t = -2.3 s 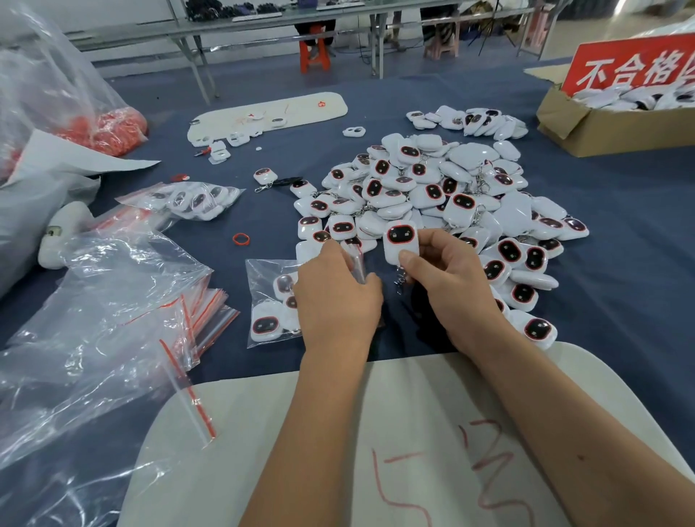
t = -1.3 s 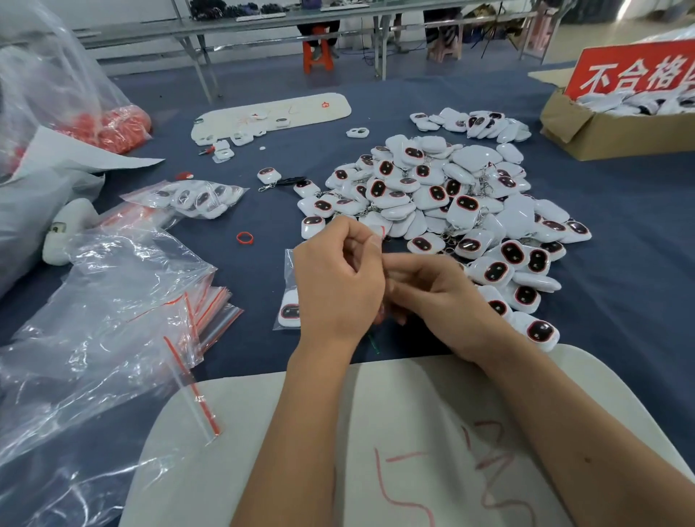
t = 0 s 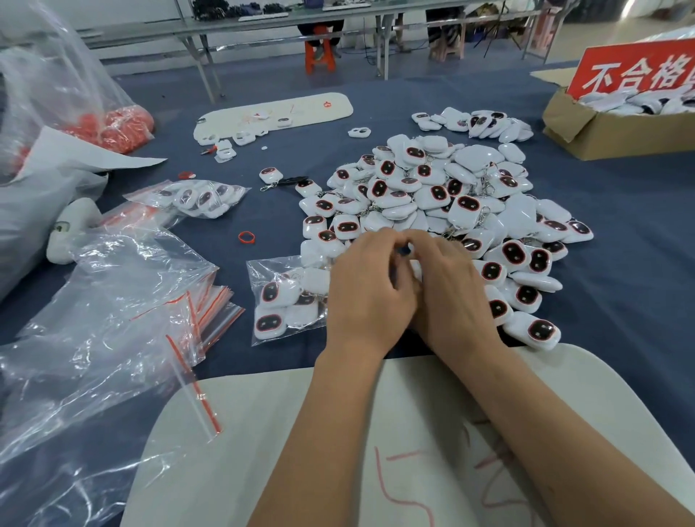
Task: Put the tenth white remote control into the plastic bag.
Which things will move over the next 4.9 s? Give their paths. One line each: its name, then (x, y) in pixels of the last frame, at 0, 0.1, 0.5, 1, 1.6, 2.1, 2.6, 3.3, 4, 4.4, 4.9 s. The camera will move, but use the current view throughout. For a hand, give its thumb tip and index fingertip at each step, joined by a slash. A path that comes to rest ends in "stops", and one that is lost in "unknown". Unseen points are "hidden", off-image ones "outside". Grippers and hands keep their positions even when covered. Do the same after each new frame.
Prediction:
clear zip bag of remotes: (299, 296) (300, 296) (301, 296) (296, 297) (293, 298) (292, 297) (291, 297) (291, 297) (281, 296) stops
white remote control: (413, 261) (413, 261) (412, 263) (402, 262) (396, 267) (399, 269) (399, 273) (407, 251) (389, 275) hidden hidden
left hand: (396, 257)/(403, 250) (409, 253)/(413, 242) (409, 253)/(414, 246) (387, 251)/(392, 256) (387, 258)/(393, 257) (396, 256)/(399, 251) (389, 262)/(402, 254) (387, 263)/(358, 259) (356, 275)/(366, 282) (360, 258)/(367, 265) (361, 250)/(368, 254)
right hand: (410, 275)/(405, 248) (399, 273)/(398, 253) (410, 268)/(402, 253) (410, 260)/(402, 243) (402, 268)/(394, 251) (405, 259)/(399, 254) (405, 261)/(399, 257) (406, 262)/(404, 247) (398, 265)/(392, 263) (387, 276)/(375, 263) (401, 275)/(372, 269)

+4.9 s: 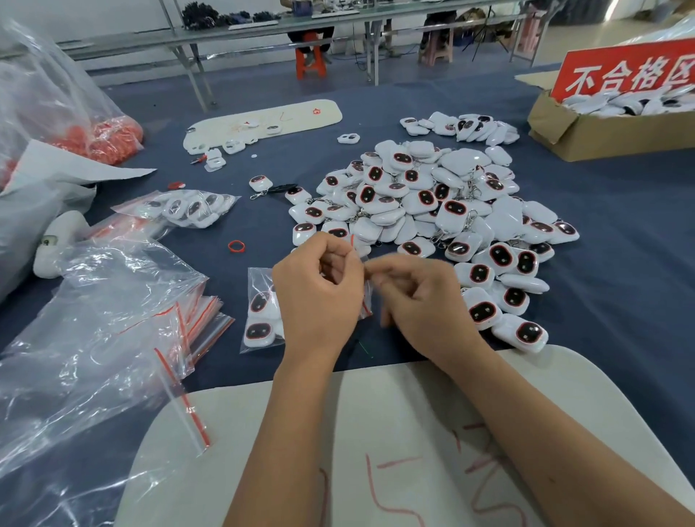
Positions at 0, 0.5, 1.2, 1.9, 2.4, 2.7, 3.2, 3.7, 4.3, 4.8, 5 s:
clear zip bag of remotes: (269, 305) (295, 305) (280, 308) (278, 307) (279, 308) (279, 308) (277, 309) (268, 309) stops
white remote control: (416, 249) (404, 257) (389, 268) (378, 270) (388, 270) (388, 272) (391, 262) (397, 259) (377, 283) hidden hidden
left hand: (349, 257)/(355, 260) (392, 258)/(392, 278) (369, 258)/(374, 256) (369, 263)/(369, 253) (381, 263)/(383, 250) (382, 263)/(385, 251) (346, 254)/(353, 255) (332, 271)/(332, 272) (349, 269)/(359, 272) (349, 251)/(353, 253) (350, 250)/(354, 249)
right hand: (390, 281)/(360, 276) (401, 282)/(389, 276) (375, 279)/(380, 256) (384, 272)/(380, 263) (393, 257)/(386, 270) (392, 259)/(388, 269) (389, 271)/(387, 264) (397, 265)/(393, 258) (384, 283)/(366, 279) (372, 288)/(367, 270) (382, 308)/(345, 315)

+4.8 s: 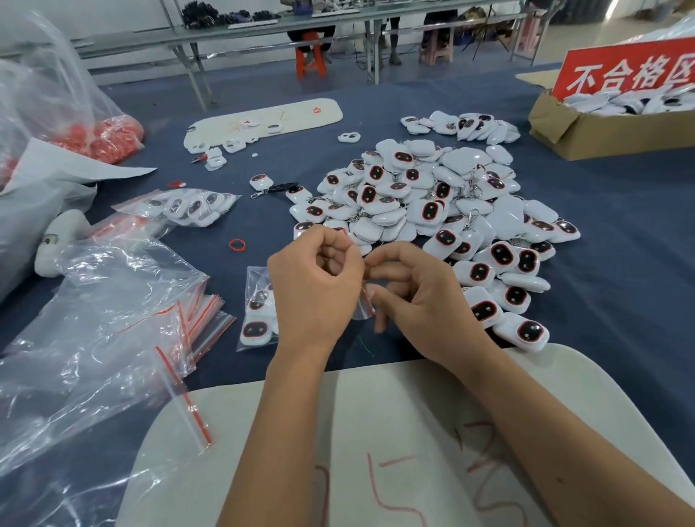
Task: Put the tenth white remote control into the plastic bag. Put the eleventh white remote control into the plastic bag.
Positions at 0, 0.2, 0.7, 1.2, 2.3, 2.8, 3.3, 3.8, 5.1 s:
clear zip bag of remotes: (265, 304) (267, 304) (289, 304) (291, 305) (276, 309) (275, 309) (273, 310) (265, 308) (256, 303)
white remote control: (442, 243) (442, 243) (431, 253) (402, 270) (376, 267) (387, 276) (383, 268) (392, 258) hidden
left hand: (350, 250)/(355, 251) (351, 249)/(355, 247) (377, 267)/(382, 269) (376, 283)/(384, 278) (373, 259)/(369, 254) (377, 270)/(380, 258) (372, 263)/(371, 254) (365, 261)/(331, 264) (340, 248)/(342, 266)
right hand: (374, 287)/(368, 269) (383, 307)/(346, 313) (432, 269)/(423, 247) (397, 283)/(403, 247) (384, 281)/(376, 251) (393, 265)/(382, 263) (383, 276)/(378, 259) (393, 267)/(388, 252) (364, 298)/(339, 284)

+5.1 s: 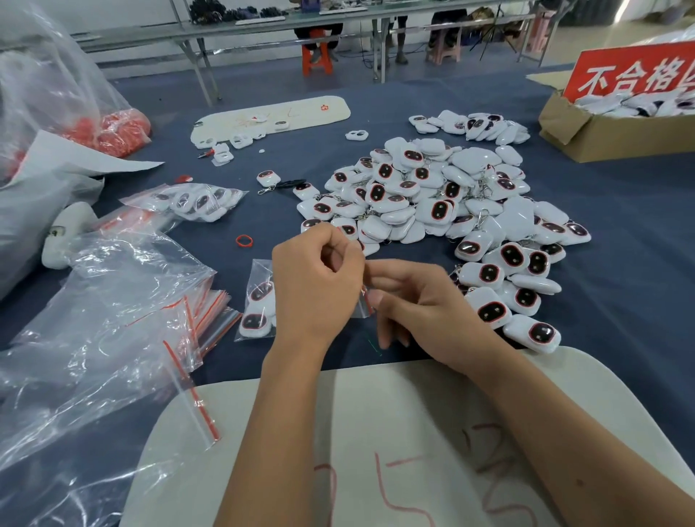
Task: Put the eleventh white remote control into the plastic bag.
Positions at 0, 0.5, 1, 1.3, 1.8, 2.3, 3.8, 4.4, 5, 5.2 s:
clear zip bag of remotes: (265, 299) (274, 299) (298, 299) (291, 302) (287, 303) (283, 303) (279, 301) (277, 302) (270, 301) (268, 301)
white remote control: (481, 274) (481, 274) (445, 277) (427, 279) (383, 259) (386, 268) (390, 265) (398, 262) (398, 260) (416, 244)
left hand: (350, 245)/(352, 264) (361, 248)/(361, 268) (398, 283)/(402, 287) (378, 271)/(386, 263) (387, 260)/(385, 246) (381, 255)/(377, 256) (383, 264)/(381, 250) (360, 245)/(366, 254) (347, 272)/(350, 275) (345, 276)/(358, 277)
right hand: (373, 296)/(348, 282) (390, 315)/(361, 325) (440, 289)/(434, 255) (418, 280)/(421, 254) (397, 285)/(391, 226) (397, 263)/(390, 253) (388, 270)/(387, 258) (396, 273)/(392, 256) (395, 270)/(392, 256) (409, 252)/(413, 249)

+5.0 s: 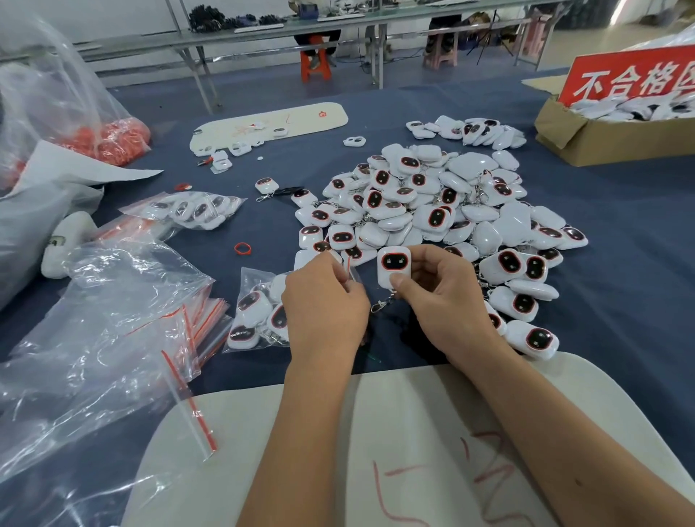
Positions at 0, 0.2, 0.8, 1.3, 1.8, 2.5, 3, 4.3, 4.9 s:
clear zip bag of remotes: (268, 310) (266, 310) (265, 309) (274, 313) (300, 309) (285, 314) (281, 314) (277, 314) (271, 315)
white remote control: (394, 267) (412, 252) (372, 275) hidden hidden hidden hidden hidden hidden
white remote control: (460, 253) (460, 253) (460, 253) (460, 253) (456, 252) (388, 273) (385, 274) (389, 273) (396, 267)
left hand: (344, 279)/(348, 282) (342, 283)/(355, 285) (352, 267)/(361, 263) (360, 260)/(364, 255) (399, 285)/(409, 281) (377, 263)/(373, 266) (376, 265)/(378, 269) (381, 276)/(382, 263) (370, 271)/(348, 273)
right hand: (393, 277)/(389, 263) (405, 259)/(410, 256) (369, 290)/(360, 274) (390, 314)/(361, 318) (420, 280)/(423, 245) (405, 281)/(402, 244) (395, 268)/(384, 263) (392, 277)/(384, 264) (397, 273)/(394, 259)

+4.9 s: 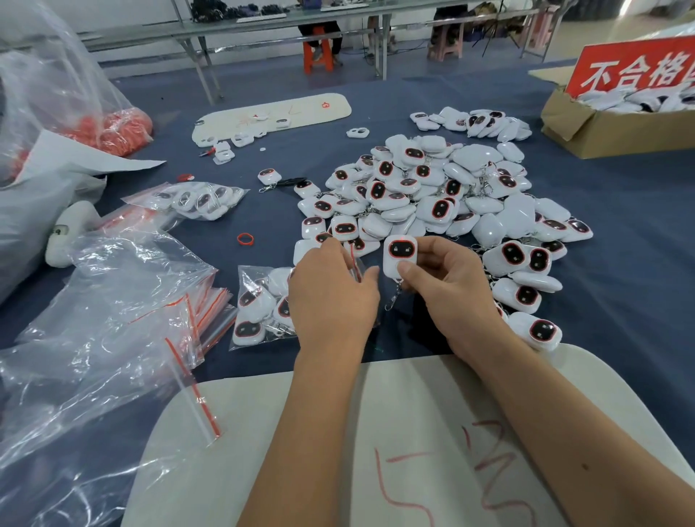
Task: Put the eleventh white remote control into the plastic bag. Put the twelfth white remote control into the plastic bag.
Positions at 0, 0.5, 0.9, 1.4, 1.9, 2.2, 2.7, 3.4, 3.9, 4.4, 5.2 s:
clear zip bag of remotes: (274, 304) (274, 302) (286, 303) (283, 299) (314, 276) (367, 261) (376, 279) (387, 336) stops
white remote control: (400, 256) (410, 240) (365, 276) hidden hidden hidden hidden hidden hidden hidden hidden
left hand: (373, 262)/(351, 263) (353, 266)/(361, 269) (346, 247)/(349, 250) (368, 243)/(372, 242) (335, 220)/(337, 222) (327, 217)/(335, 219) (373, 251)/(385, 251) (351, 266)/(353, 275) (375, 261)/(383, 265) (380, 265)/(384, 274) (371, 267)/(373, 272)
right hand: (400, 263)/(397, 249) (403, 246)/(402, 245) (366, 284)/(370, 267) (380, 291)/(364, 292) (350, 295)/(366, 300) (410, 241)/(402, 242) (428, 233)/(423, 229) (408, 247)/(401, 268) (386, 267)/(387, 264) (389, 266)/(388, 269) (401, 256)/(399, 270)

